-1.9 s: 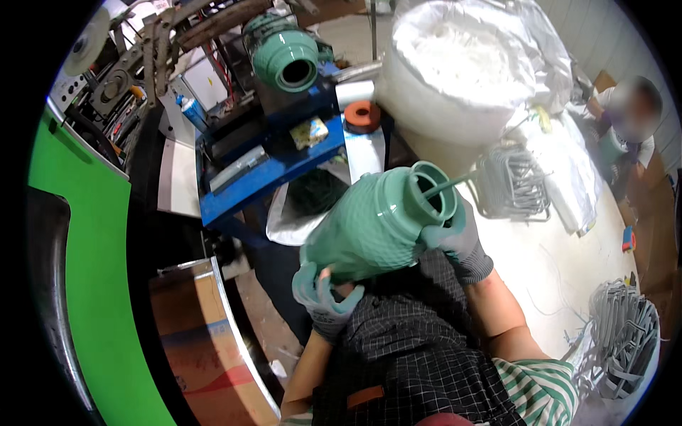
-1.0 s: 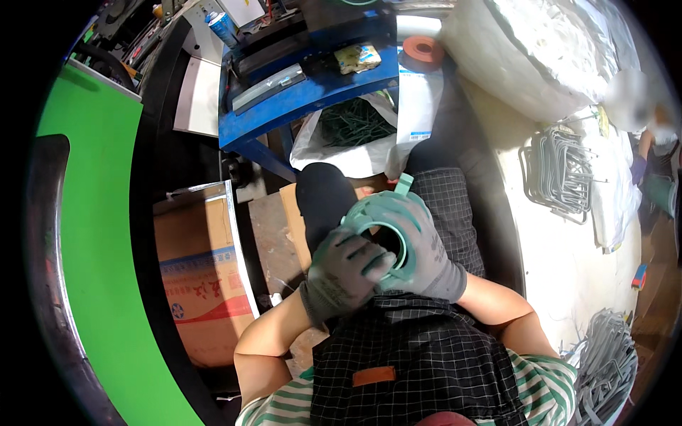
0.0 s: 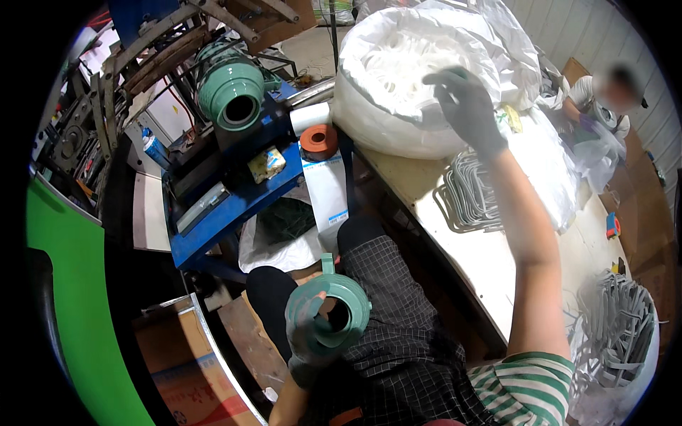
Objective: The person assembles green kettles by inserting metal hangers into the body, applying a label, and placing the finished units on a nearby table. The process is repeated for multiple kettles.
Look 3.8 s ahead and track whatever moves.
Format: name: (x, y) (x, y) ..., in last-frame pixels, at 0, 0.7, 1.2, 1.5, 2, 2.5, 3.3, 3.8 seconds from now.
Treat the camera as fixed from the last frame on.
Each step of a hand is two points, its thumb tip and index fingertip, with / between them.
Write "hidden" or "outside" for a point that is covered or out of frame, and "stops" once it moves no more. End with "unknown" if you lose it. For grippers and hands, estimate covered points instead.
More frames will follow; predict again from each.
green plastic kettle body: (330, 307) (334, 304) (319, 292) (318, 289) (321, 289) stops
white plastic ring: hidden (317, 260) (311, 306) (312, 304) (314, 300) stops
small blue and white label: hidden hidden hidden hidden hidden (337, 216) (341, 207) (279, 255)
left hand: (356, 326)/(325, 296) (351, 308)/(324, 286) (332, 316)/(311, 286) (315, 306)/(301, 284) (298, 298)/(292, 293) (309, 291)/(297, 278) (337, 215)/(329, 203) (280, 258)/(279, 262)
right hand: (439, 89)/(427, 82) (340, 286)/(337, 263) (339, 321)/(324, 300) (339, 313)/(328, 301) (342, 314)/(333, 307) (347, 210)/(362, 184) (343, 205)/(344, 196) (383, 216)/(385, 205)

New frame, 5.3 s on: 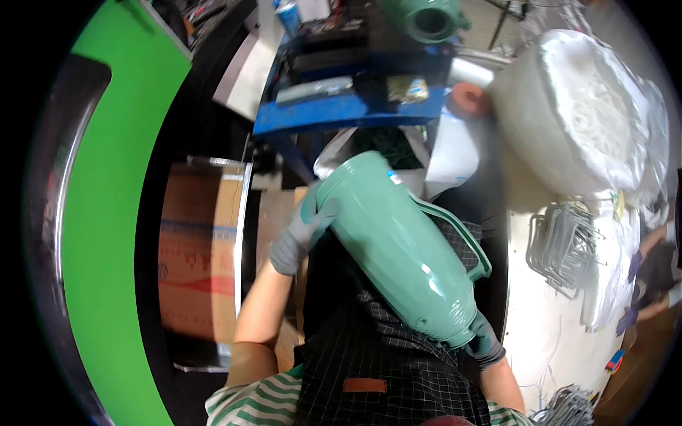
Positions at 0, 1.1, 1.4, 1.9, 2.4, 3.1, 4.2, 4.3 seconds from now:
green plastic kettle body: (400, 250) (476, 48) outside (479, 12) stops
green plastic kettle body: (426, 17) (363, 267) (381, 271) (381, 266) (404, 265) (406, 261) (390, 296) (382, 288)
grey U-shaped hanger handle: hidden hidden hidden hidden (570, 252) (433, 277) (432, 187) (399, 166)
left hand: (339, 205)/(330, 185) (363, 285)/(341, 283) (376, 309)/(369, 290) (361, 290)/(353, 286) (379, 296)/(379, 289) (385, 254)/(380, 222) (364, 260)/(374, 246) (352, 248)/(368, 243)
right hand: (470, 325)/(451, 289) (510, 127)/(536, 91) outside/(452, 5) (445, 177)/(448, 163) (550, 251)/(560, 251) (493, 312)/(487, 289) (396, 326)/(413, 255) (397, 326)/(418, 249)

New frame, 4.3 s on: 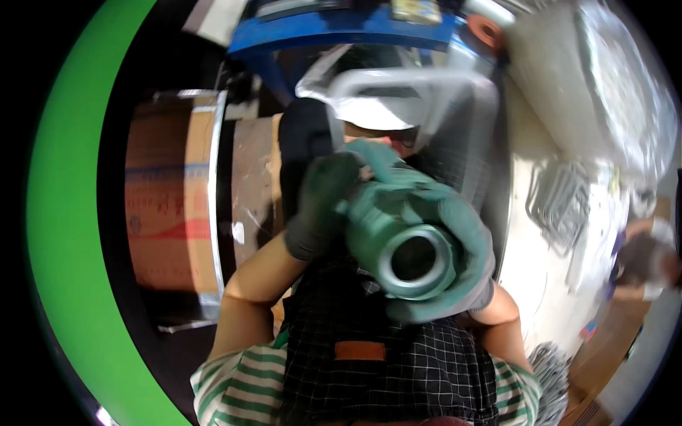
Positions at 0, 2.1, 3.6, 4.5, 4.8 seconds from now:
green plastic kettle body: (400, 234) (583, 315) (645, 286) stops
grey U-shaped hanger handle: (413, 83) (607, 296) hidden hidden hidden
left hand: (351, 181)/(370, 174) (415, 164)/(424, 164) (376, 185)/(371, 178) (379, 185)/(378, 178) (378, 135)/(366, 109)
right hand: (408, 276)/(431, 184) (570, 281)/(569, 279) (378, 171)/(379, 164) (386, 167)/(384, 160) (413, 151)/(413, 144)

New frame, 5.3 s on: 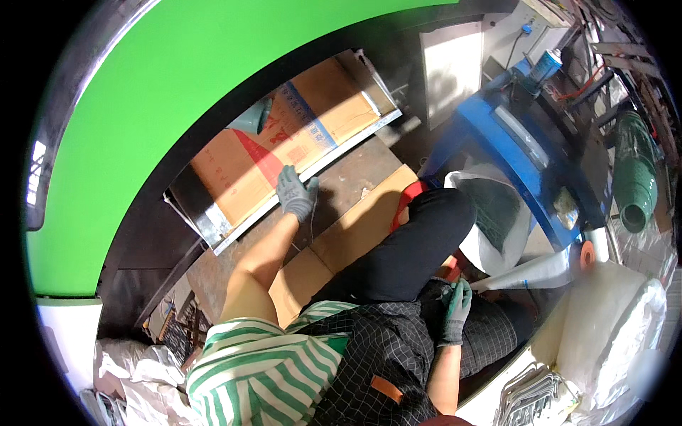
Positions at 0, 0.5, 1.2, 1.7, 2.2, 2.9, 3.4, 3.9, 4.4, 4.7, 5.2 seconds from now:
green plastic kettle body: (250, 117) (237, 176) (294, 163) (480, 261) (571, 382) (512, 318) (494, 306) (535, 278) (502, 328) (502, 329) (491, 317)
left hand: (315, 180)/(291, 165) (255, 162)/(230, 174) (388, 152)/(380, 123) (459, 259)/(481, 231) (485, 261)/(503, 239) (460, 336)/(493, 322) (437, 329)/(464, 313) (493, 309)/(535, 268) (475, 342)/(506, 323) (476, 337)/(513, 322) (473, 320)/(515, 293)
right hand: (458, 284)/(457, 280) (446, 291)/(450, 286) (447, 282)/(458, 278) (552, 325)/(564, 287) (540, 387)/(574, 354) (466, 311)/(503, 297) (461, 307)/(490, 291) (501, 271)/(547, 269) (535, 356)/(549, 344) (631, 336)/(632, 337) (599, 313)/(604, 311)

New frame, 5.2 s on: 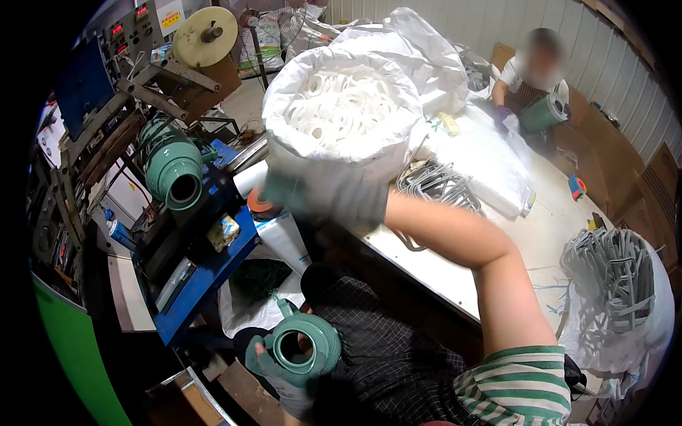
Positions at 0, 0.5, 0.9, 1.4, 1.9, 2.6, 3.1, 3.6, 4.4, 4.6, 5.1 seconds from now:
green plastic kettle body: (173, 166) (173, 166) (173, 166) (173, 166) (173, 166) (173, 166) (173, 166) (173, 166) (173, 166) (175, 163) (195, 364)
green plastic kettle body: (304, 344) (284, 341) (285, 333) (299, 337) (303, 350) (303, 350) (322, 338) (300, 342) (316, 329) (341, 275) (289, 239)
small blue and white label: hidden hidden hidden hidden (311, 262) (335, 299) (355, 329) (276, 334) hidden hidden hidden
left hand: (319, 348)/(269, 337) (304, 360)/(284, 354) (284, 353)/(272, 338) (284, 354)/(282, 344) (282, 318)/(269, 296) (297, 267)/(293, 261) (328, 342)/(325, 336) (249, 353)/(253, 349) (260, 311)/(236, 297) (227, 209)/(197, 193) (226, 397)/(209, 406)
right hand: (283, 208)/(288, 190) (313, 371)/(295, 350) (302, 362)/(293, 353) (311, 363)/(296, 353) (314, 261)/(313, 263) (317, 256)/(311, 252) (397, 312)/(380, 333) (394, 377)/(383, 312) (426, 347)/(397, 298) (436, 320)/(415, 277) (393, 260)/(378, 225)

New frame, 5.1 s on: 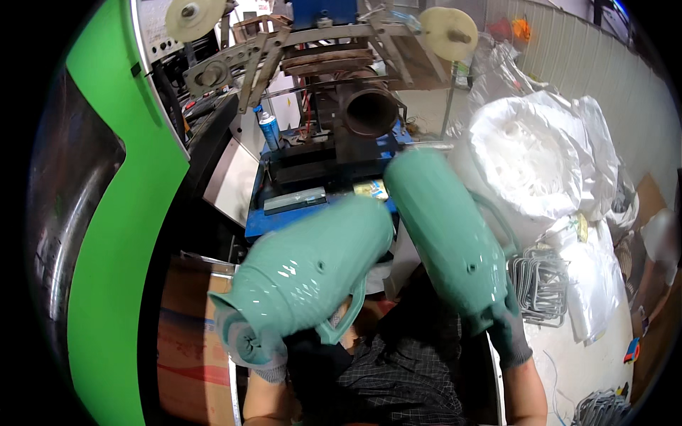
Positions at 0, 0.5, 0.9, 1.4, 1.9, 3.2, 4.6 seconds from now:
green plastic kettle body: (304, 272) (352, 327) (359, 335) (390, 343) (397, 339) (361, 335) (389, 358)
green plastic kettle body: (450, 234) (382, 116) (364, 119) (374, 124) (374, 124) hidden hidden
grey U-shaped hanger handle: hidden hidden hidden (542, 284) (585, 258) (339, 232) (368, 292)
left hand: (299, 314)/(276, 310) (352, 349)/(335, 349) (352, 358)/(341, 353) (362, 378)/(365, 369) (376, 380)/(371, 353) (347, 284)/(346, 280) (384, 388)/(390, 364)
right hand: (500, 300)/(500, 269) (395, 123)/(384, 125) (395, 145)/(374, 145) (534, 299)/(541, 301) (598, 286)/(588, 289) (376, 379)/(375, 325) (398, 310)/(384, 299)

